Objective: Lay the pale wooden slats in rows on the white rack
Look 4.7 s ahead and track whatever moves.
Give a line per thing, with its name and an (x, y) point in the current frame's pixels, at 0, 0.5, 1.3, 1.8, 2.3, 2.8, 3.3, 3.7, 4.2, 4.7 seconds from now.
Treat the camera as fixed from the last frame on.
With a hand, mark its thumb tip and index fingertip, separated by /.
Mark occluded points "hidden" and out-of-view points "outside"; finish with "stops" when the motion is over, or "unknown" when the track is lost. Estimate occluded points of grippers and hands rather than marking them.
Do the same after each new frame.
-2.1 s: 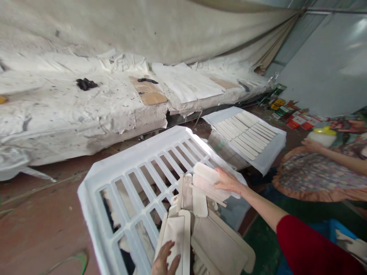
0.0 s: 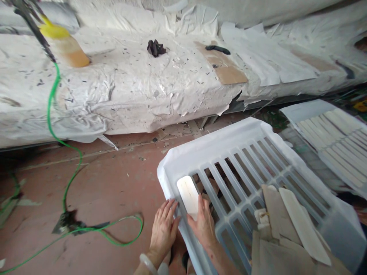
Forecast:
pale rounded slat with beige flap: (189, 196) (187, 196) (192, 210) (197, 212) stops
pale rounded slat with beige flap: (302, 225) (302, 225) (302, 225) (302, 225) (296, 212) (294, 197) (212, 191) (205, 189) stops
left hand: (175, 217)/(177, 204) (178, 205)/(178, 191) (191, 201)/(194, 188) (211, 220)/(204, 192) (211, 224)/(201, 192) (205, 217)/(199, 186) (202, 205)/(196, 183) (198, 197)/(195, 184) (198, 196)/(197, 183) (198, 196)/(198, 184)
right hand: (191, 213)/(200, 193) (191, 209)/(197, 192) (207, 224)/(206, 210) (226, 238)/(232, 219) (309, 227)/(323, 224) (290, 211)/(326, 205) (218, 203)/(232, 191) (211, 204)/(222, 187) (212, 202)/(216, 184) (213, 201)/(217, 185)

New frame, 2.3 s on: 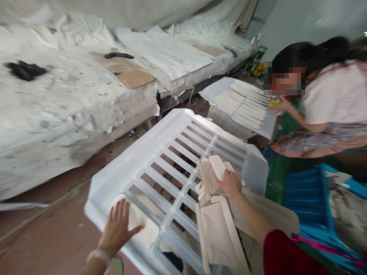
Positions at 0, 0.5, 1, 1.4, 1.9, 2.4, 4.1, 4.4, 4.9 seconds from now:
pale rounded slat with beige flap: (220, 170) (197, 164) (149, 193) (145, 195) (144, 196) (143, 198) (151, 202) stops
pale rounded slat with beige flap: hidden hidden (199, 185) (199, 185) (199, 185) (199, 185) (210, 169) (221, 158) (147, 163)
left hand: (143, 227)/(130, 203) (142, 223)/(126, 199) (135, 214)/(123, 197) (129, 210)/(124, 198) (129, 208)/(125, 196) (130, 208)/(128, 196) (150, 204)/(145, 188) stops
right hand: (220, 179)/(227, 171) (178, 182)/(200, 163) (146, 203)/(152, 187) (146, 207)/(148, 187) (147, 204)/(145, 186) (148, 203)/(146, 186) (219, 168)/(220, 173) (233, 153)/(236, 154) (166, 172)/(167, 176)

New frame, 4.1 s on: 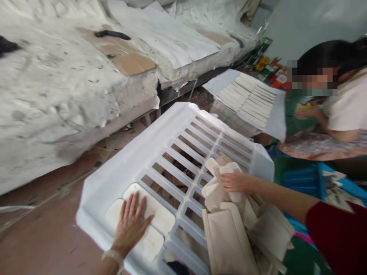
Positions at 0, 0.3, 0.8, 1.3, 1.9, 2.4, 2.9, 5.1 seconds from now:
pale rounded slat with beige flap: (221, 174) (234, 162) (153, 172) (161, 189) (156, 189) (156, 190) (156, 190) (161, 191)
left hand: (150, 214)/(144, 197) (149, 214)/(143, 197) (148, 215)/(142, 196) (147, 212)/(142, 196) (148, 211)/(143, 196) (145, 205)/(142, 195) (146, 200)/(144, 190) (157, 189)/(154, 174)
right hand: (228, 172)/(230, 178) (245, 156)/(248, 157) (171, 180)/(173, 185) (169, 191)/(174, 195) (167, 190)/(173, 195) (162, 189)/(167, 191) (161, 190)/(167, 191) (215, 167)/(227, 144)

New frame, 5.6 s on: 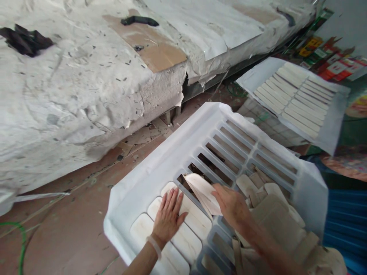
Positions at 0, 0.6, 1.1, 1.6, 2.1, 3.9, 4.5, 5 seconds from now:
pale rounded slat with beige flap: hidden hidden hidden hidden hidden (276, 209) (286, 219) (284, 207)
left hand: (186, 213)/(183, 194) (186, 211)/(183, 193) (185, 208)/(183, 193) (186, 206)/(183, 192) (185, 206)/(183, 192) (211, 205)/(204, 184) (209, 203)/(203, 183) (206, 201)/(201, 181)
right hand: (214, 191)/(215, 195) (207, 190)/(208, 195) (196, 186)/(203, 187) (195, 186)/(203, 185) (195, 185)/(202, 185) (282, 221)/(266, 214) (309, 227)/(305, 222) (288, 204)/(282, 201)

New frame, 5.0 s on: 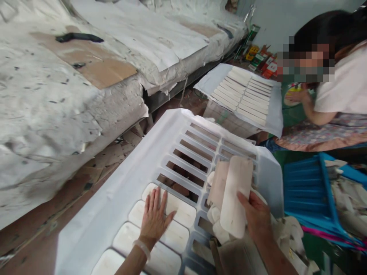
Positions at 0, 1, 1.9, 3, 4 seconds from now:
pale rounded slat with beige flap: (237, 196) (178, 185) (177, 186) (179, 187) (180, 187)
right hand: (237, 193)/(236, 191) (177, 181)/(183, 183) (176, 182)/(181, 184) (190, 205)/(189, 197) (255, 217)/(242, 198)

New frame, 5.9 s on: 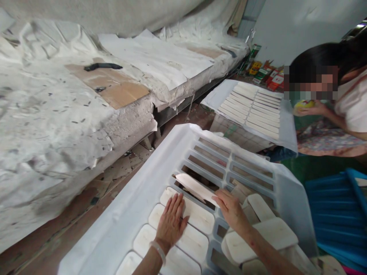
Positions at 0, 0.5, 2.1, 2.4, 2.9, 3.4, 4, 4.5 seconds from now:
pale rounded slat with beige flap: (261, 240) (261, 240) (261, 240) (261, 240) (260, 245) (236, 206) (211, 165) (208, 174)
left hand: (187, 217)/(185, 201) (187, 213)/(185, 202) (200, 200)/(198, 185) (203, 202)/(204, 187) (205, 204)/(204, 189) (201, 201)/(201, 186) (199, 199)/(199, 185) (198, 199)/(197, 184)
right hand: (216, 197)/(215, 203) (206, 190)/(214, 192) unknown

